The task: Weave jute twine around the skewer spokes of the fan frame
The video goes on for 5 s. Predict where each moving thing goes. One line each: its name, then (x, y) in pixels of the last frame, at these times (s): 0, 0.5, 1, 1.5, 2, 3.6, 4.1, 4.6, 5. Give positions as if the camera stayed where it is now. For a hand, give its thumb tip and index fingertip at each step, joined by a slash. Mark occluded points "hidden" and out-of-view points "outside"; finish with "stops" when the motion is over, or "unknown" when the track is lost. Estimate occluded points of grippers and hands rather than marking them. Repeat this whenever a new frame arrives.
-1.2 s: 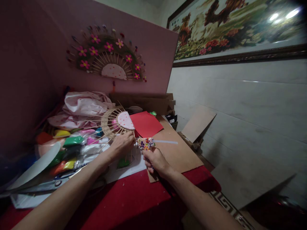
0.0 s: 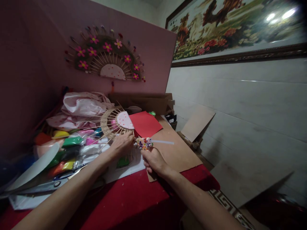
floral hot glue gun: (145, 144) (148, 144) (146, 144) (146, 144) (146, 144) (152, 143) (149, 143) stops
right hand: (142, 151)/(144, 154) (143, 151)/(146, 156) (141, 153)/(144, 156) (141, 152)/(144, 154) (142, 152)/(144, 154) (150, 149)/(153, 154) (145, 149)/(147, 153) stops

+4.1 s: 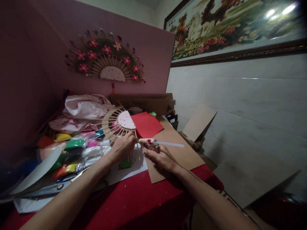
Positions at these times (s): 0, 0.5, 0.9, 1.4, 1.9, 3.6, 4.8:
floral hot glue gun: (151, 144) (149, 145) (149, 145) (149, 145) (148, 145) (161, 142) (161, 142)
right hand: (147, 151)/(149, 154) (146, 151)/(148, 155) (146, 151)/(147, 155) (147, 150)/(144, 152) (147, 151)/(143, 150) (161, 146)/(162, 142) (134, 139)/(136, 143)

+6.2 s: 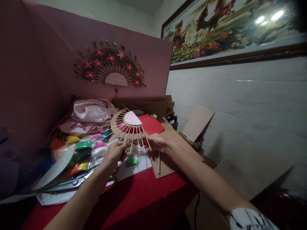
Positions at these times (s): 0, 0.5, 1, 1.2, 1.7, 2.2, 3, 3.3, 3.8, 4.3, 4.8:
skewer fan frame with woven jute: (127, 125) (127, 125) (127, 125) (127, 126) (127, 126) (127, 126) (127, 126) (127, 126) (127, 126) (135, 114) (148, 113)
left hand: (131, 143)/(129, 147) (128, 144)/(128, 145) (128, 143)/(128, 144) (128, 143)/(128, 145) (128, 144)/(129, 145) (128, 143)/(129, 145) (127, 143)/(128, 146) (127, 144)/(128, 146) (127, 143)/(128, 146) (107, 134)/(122, 135) (132, 139)/(130, 135)
right hand: (143, 136)/(142, 139) (151, 129)/(151, 135) (146, 133)/(148, 137) (145, 133)/(146, 137) (144, 133)/(146, 136) (147, 129)/(147, 135) (153, 125)/(154, 130) (159, 122)/(161, 123) (141, 115)/(143, 123) (142, 111)/(141, 113) (148, 117)/(150, 119)

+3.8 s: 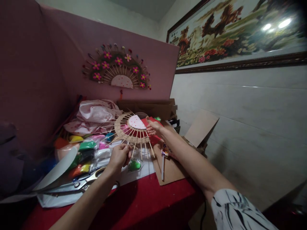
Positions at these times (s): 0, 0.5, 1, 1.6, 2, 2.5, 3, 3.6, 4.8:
skewer fan frame with woven jute: (131, 128) (140, 116) (154, 115) (154, 118) stops
left hand: (131, 146)/(132, 149) (112, 135)/(127, 138) (138, 142)/(135, 137) (136, 142)/(134, 141) (137, 143)/(134, 142) (136, 142)/(134, 143) (135, 142)/(133, 143) (138, 143)/(136, 144) (136, 142)/(137, 142)
right hand: (146, 117)/(147, 126) (148, 113)/(146, 115) (154, 120)/(156, 122) (154, 128)/(157, 129) (156, 128)/(156, 129) (155, 129)/(157, 129) (156, 130)/(158, 128) (155, 131)/(157, 129) (151, 133)/(155, 130)

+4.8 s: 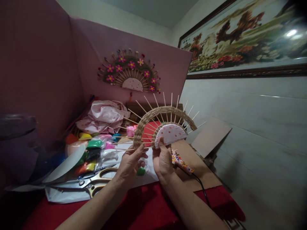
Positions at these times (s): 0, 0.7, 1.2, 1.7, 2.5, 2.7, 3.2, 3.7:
skewer fan frame with woven jute: (164, 124) (143, 126) (124, 132) (113, 142) (111, 134) (111, 135) (110, 134) (108, 134)
left hand: (144, 145)/(144, 145) (132, 138)/(134, 137) (114, 131)/(121, 128) (116, 134)/(115, 139) (110, 131)/(112, 136) (109, 130)/(114, 131) (107, 129)/(113, 129) (106, 128)/(107, 134)
right hand: (160, 138)/(164, 135) (144, 145)/(144, 140) (146, 144)/(143, 146) (151, 140)/(152, 139) (147, 113)/(145, 120) (156, 94)/(153, 99) (150, 127)/(145, 122) (138, 153)/(139, 155)

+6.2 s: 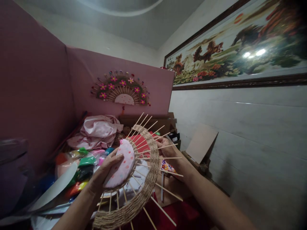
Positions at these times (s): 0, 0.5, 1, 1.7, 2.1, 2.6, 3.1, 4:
skewer fan frame with woven jute: (133, 172) (132, 173) (132, 173) (131, 172) (130, 173) (130, 172) (129, 172) (126, 170)

